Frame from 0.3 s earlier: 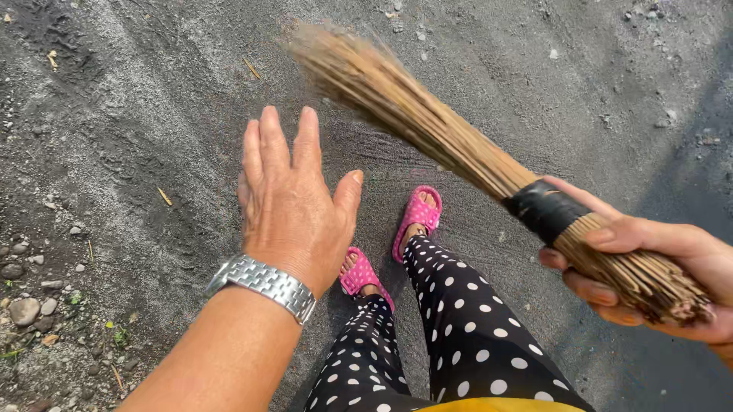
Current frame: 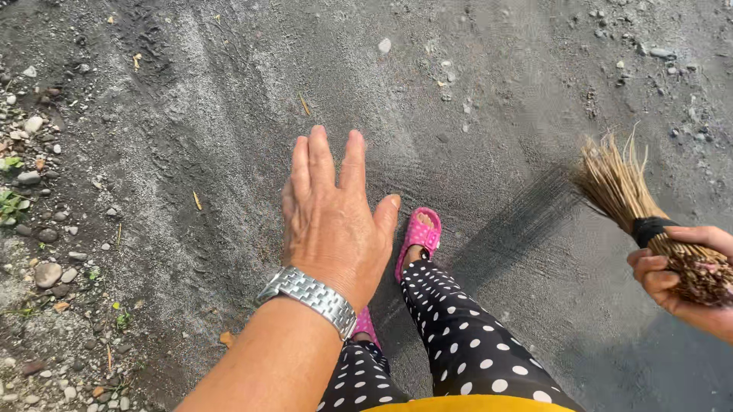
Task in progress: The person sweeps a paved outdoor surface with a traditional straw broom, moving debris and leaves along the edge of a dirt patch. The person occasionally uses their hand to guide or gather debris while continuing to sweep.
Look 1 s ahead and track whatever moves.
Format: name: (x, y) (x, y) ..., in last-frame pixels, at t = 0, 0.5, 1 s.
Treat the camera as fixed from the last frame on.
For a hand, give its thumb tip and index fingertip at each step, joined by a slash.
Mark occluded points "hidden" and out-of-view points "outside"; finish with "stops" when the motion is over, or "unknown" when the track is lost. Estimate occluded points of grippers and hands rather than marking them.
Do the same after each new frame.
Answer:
straw broom with black band: (640, 214) (471, 136) (458, 82)
left hand: (394, 200)/(352, 133) (418, 91)/(373, 10) (333, 42)/outside
right hand: (668, 235)/(643, 239) (550, 165)/(506, 157) (486, 92)/(479, 113)

